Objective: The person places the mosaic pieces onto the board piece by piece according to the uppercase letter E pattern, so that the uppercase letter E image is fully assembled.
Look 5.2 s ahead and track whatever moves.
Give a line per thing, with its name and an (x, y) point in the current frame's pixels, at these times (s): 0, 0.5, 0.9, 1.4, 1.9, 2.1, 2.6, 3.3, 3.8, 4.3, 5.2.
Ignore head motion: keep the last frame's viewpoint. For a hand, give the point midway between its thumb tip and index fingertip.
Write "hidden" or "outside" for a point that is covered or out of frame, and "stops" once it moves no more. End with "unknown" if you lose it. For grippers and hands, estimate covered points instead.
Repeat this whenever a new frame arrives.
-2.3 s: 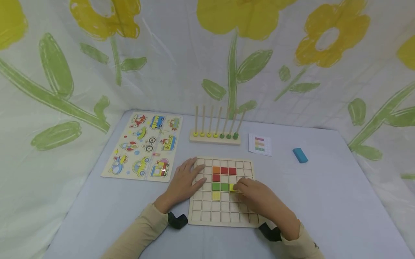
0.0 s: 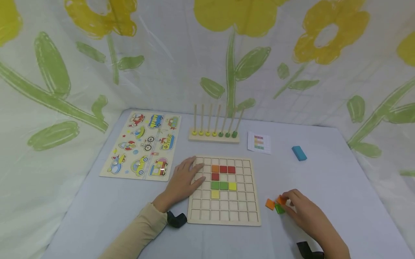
orange square mosaic tile: (282, 200) (238, 199) (220, 203) (215, 204) stops
orange square mosaic tile: (270, 204) (270, 204) (270, 204) (270, 204) (270, 204) (270, 204) (270, 203) (269, 201) (267, 200) (245, 198) (225, 204)
right hand: (279, 206) (236, 205) (218, 208) (212, 209) (212, 209) (212, 209) (247, 196) (264, 204) (265, 203) (242, 201) (221, 207)

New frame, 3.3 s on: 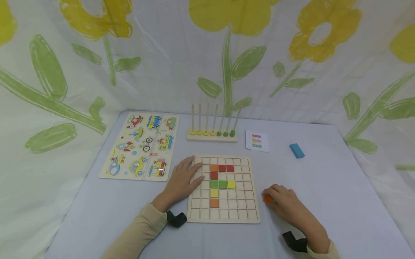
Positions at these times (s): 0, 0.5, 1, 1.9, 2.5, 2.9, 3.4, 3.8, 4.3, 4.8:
orange square mosaic tile: (267, 199) (266, 198) (244, 196) (224, 203) stops
right hand: (262, 201) (264, 201) (241, 199) (220, 205) (220, 204) (234, 201) (269, 207) (273, 206) (274, 205) unknown

